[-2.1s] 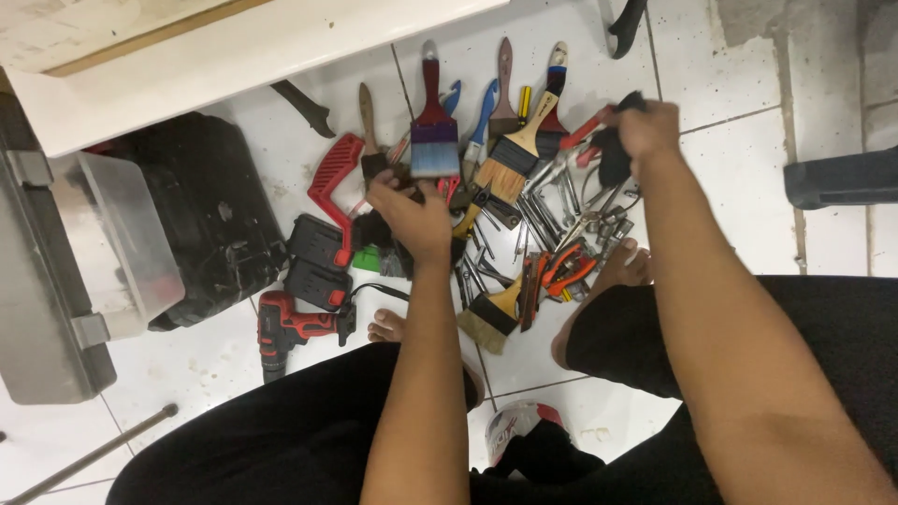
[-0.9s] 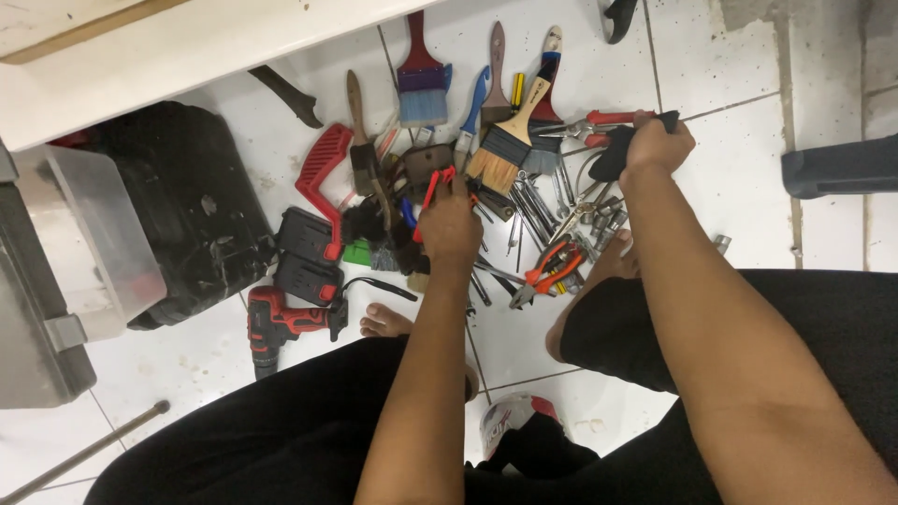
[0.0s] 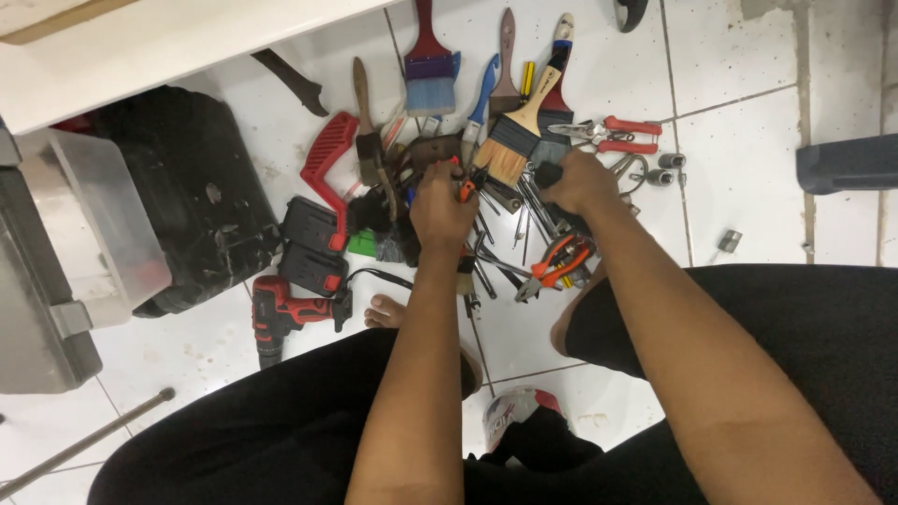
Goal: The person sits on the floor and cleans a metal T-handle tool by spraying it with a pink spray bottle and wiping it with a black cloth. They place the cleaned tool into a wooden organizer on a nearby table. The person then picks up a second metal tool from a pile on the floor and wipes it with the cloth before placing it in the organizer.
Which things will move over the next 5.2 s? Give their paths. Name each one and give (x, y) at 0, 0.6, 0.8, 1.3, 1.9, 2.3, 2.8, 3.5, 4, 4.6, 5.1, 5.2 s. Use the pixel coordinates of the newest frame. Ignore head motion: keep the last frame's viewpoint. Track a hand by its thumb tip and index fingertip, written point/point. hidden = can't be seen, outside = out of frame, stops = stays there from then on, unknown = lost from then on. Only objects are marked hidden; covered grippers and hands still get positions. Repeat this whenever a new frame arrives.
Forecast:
black cloth: (551, 180) (546, 174) (549, 158) (544, 153) (460, 162) (460, 169) (478, 184) (562, 147) (502, 124) (522, 127) (515, 122) (501, 130)
wide pale wooden paintbrush with black tip: (516, 129) (511, 119) (509, 103) (499, 87) stops
wide yellow paintbrush with red tip: (479, 255) (479, 255) (479, 255) (479, 255) (479, 255) (479, 255) (479, 255) (479, 255) (479, 255) (479, 255) (462, 241) (428, 217)
red utility knife: (438, 190) (438, 190) (438, 190) (438, 190) (414, 202) (563, 150) stops
orange and black utility knife: (467, 188) (459, 191) (458, 192) (484, 220) hidden hidden hidden (507, 190) stops
dark brown leather pouch: (435, 150) (435, 150) (435, 150) (435, 150) (435, 150) (436, 161) (443, 164) (520, 114) (500, 116) (507, 118) stops
worn brown wooden paintbrush: (366, 126) (366, 126) (366, 126) (366, 126) (366, 126) (366, 126) (347, 114) stops
red plastic saw handle: (326, 156) (326, 156) (326, 156) (326, 156) (326, 156) (326, 156) (295, 150) (282, 149) stops
small blue paintbrush with black bristles: (414, 207) (414, 207) (414, 207) (414, 207) (414, 207) (414, 207) (414, 207) (414, 207) (405, 194) (390, 184) stops
small yellow paintbrush with dark bristles: (457, 224) (457, 224) (457, 224) (457, 224) (457, 224) (457, 224) (457, 224) (457, 224) (466, 200) (426, 212) (374, 228) (374, 228)
red paintbrush with blue and white tip: (554, 91) (554, 85) (562, 72) stops
left hand: (473, 198)/(459, 178) (470, 198)/(456, 179) (470, 199)/(456, 179) (514, 208)/(499, 193) (388, 165)/(388, 160) (408, 206)/(379, 189) (331, 194)/(300, 197) (370, 192)/(311, 168) (467, 223)/(452, 203) (447, 212)/(433, 200) (474, 214)/(450, 211) (447, 213)/(430, 202)
right hand: (553, 187)/(566, 182) (545, 189)/(558, 186) (550, 179)/(560, 171) (513, 157)/(530, 147) (422, 182)/(473, 162) (440, 190)/(462, 162) (450, 173)/(459, 158) (527, 131)/(543, 117) (482, 158)/(510, 124) (510, 168)/(537, 143) (498, 149)/(524, 118) (482, 162)/(505, 135)

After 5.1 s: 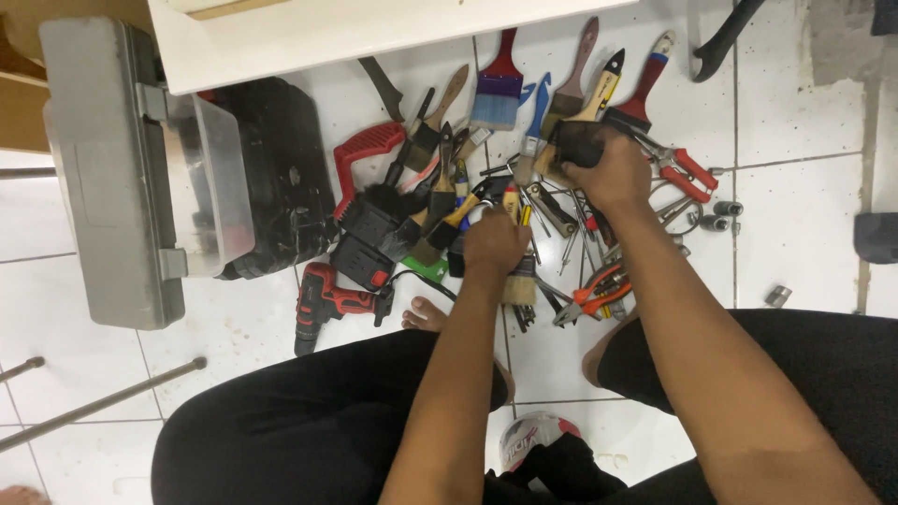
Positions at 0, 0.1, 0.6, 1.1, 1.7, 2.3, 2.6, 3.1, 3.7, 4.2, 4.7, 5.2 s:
black cloth: (586, 147) (571, 154) (554, 202) (558, 202) (546, 208) (534, 214) (525, 232) (502, 245) (512, 239) (507, 240) (547, 184) (611, 187)
wide yellow paintbrush with red tip: (516, 252) (491, 224) (483, 217) (481, 188) stops
orange and black utility knife: (612, 195) (612, 195) (612, 195) (612, 195) (612, 195) (612, 195) (612, 195) (612, 195) (612, 195) (612, 195) (612, 195) (619, 169)
small yellow screwdriver: (525, 216) (525, 216) (525, 216) (528, 221) (497, 216) (496, 226) (489, 228) (473, 222) hidden hidden hidden hidden
left hand: (528, 231)/(503, 225) (504, 225)/(487, 213) (491, 228)/(475, 202) (518, 245)/(512, 245) (500, 243)/(495, 245) (503, 256)/(494, 249) (489, 250)/(481, 241) (473, 247)/(470, 244) (495, 227)/(492, 223) (486, 198)/(484, 216) (470, 200)/(477, 219) (469, 200)/(479, 214)
right hand: (566, 170)/(595, 145) (549, 180)/(573, 159) (550, 223)/(563, 218) (553, 218)/(569, 217) (546, 281)/(544, 276) (537, 229)/(541, 226) (531, 232)/(538, 232) (505, 255)/(514, 254) (504, 252)/(522, 255) (497, 250)/(511, 251) (531, 188)/(550, 186) (591, 192)/(614, 184)

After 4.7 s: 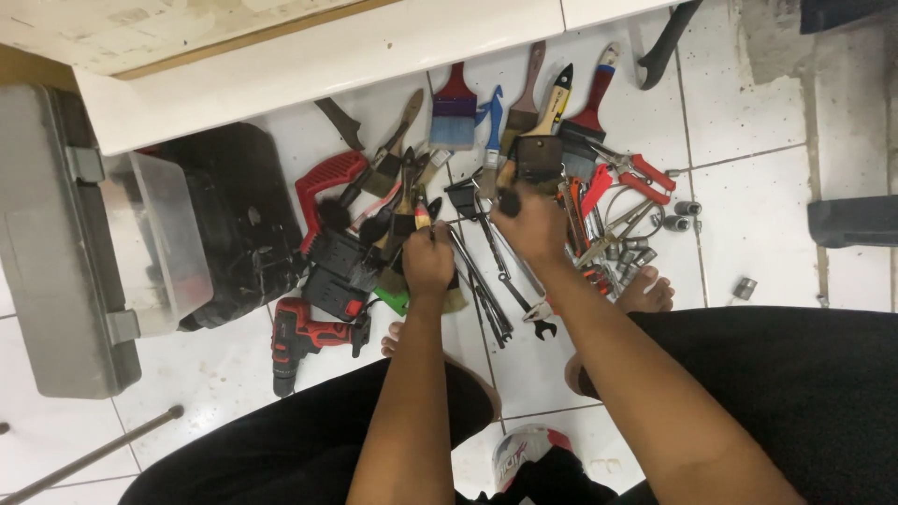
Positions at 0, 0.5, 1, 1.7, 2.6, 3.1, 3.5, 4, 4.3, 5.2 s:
black cloth: (509, 203) (573, 200) (489, 248) (544, 166) (474, 213) (524, 185) (567, 193) (553, 197) (555, 195) (580, 204)
orange and black utility knife: (572, 215) (573, 188) (494, 236) (510, 268) stops
dark brown leather pouch: (539, 157) (539, 157) (539, 157) (538, 153) (468, 197) (471, 205) stops
large silver hex key: hidden hidden hidden hidden (564, 207) (560, 195) (558, 188) (558, 187) (557, 187) (527, 189)
left hand: (436, 224)/(445, 243) (434, 225)/(447, 237) (439, 223)/(444, 244) (441, 225)/(441, 244) (436, 227)/(440, 248) (436, 228)/(436, 245) (432, 222)/(440, 236) (464, 217)/(464, 236) (473, 213)/(474, 229) (533, 218)/(527, 208)
right hand: (494, 208)/(513, 204) (555, 207)/(576, 196) (480, 259)/(502, 249) (523, 173)/(561, 158) (452, 231)/(487, 184) (506, 193)/(528, 182) (550, 210)/(569, 205) (549, 215)/(562, 208) (551, 211)/(560, 206) (555, 176)/(566, 175)

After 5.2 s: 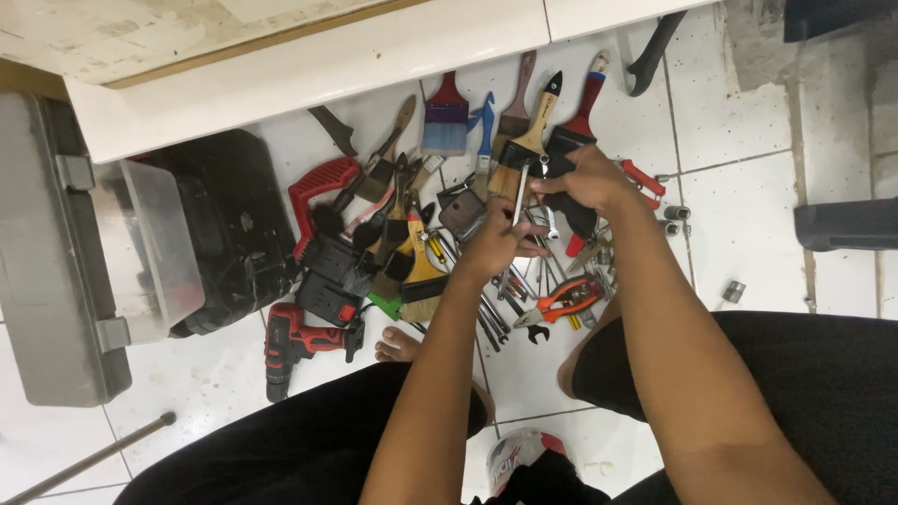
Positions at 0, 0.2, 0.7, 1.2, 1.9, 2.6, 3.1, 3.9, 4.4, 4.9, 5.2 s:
black cloth: (572, 208) (575, 209) (558, 212) (533, 172) (542, 207) (541, 225) (583, 187) (580, 188) (543, 194) (525, 213) (526, 215)
wide pale wooden paintbrush with black tip: (526, 146) (526, 146) (526, 146) (527, 142) (524, 148) (494, 180) (489, 185) (474, 187) (464, 187) (449, 187) (447, 189)
red utility knife: (577, 243) (577, 243) (577, 243) (577, 243) (577, 243) (577, 243) (577, 243) (577, 243) (528, 191) stops
large silver hex key: (521, 194) (497, 195) (477, 184) (465, 183) (463, 182) (455, 182) (451, 186) (443, 193) (435, 193) (421, 202) (419, 200)
left hand: (526, 222)/(520, 212) (508, 207)/(511, 206) (486, 205)/(492, 205) (476, 206)/(481, 205) (475, 205)/(479, 204) (504, 207)/(479, 190) (488, 211)/(473, 191) (485, 211)/(464, 199) (469, 211)/(453, 201) (448, 212)/(433, 205) (444, 211)/(434, 208)
right hand: (548, 180)/(559, 179) (546, 194)/(559, 191) (543, 218)/(552, 213) (499, 175)/(550, 168) (514, 187)/(526, 180) (500, 224)/(511, 205) (574, 168)/(590, 165) (566, 189)/(574, 192) (525, 198)/(535, 183) (524, 227)/(532, 218) (524, 231)/(536, 220)

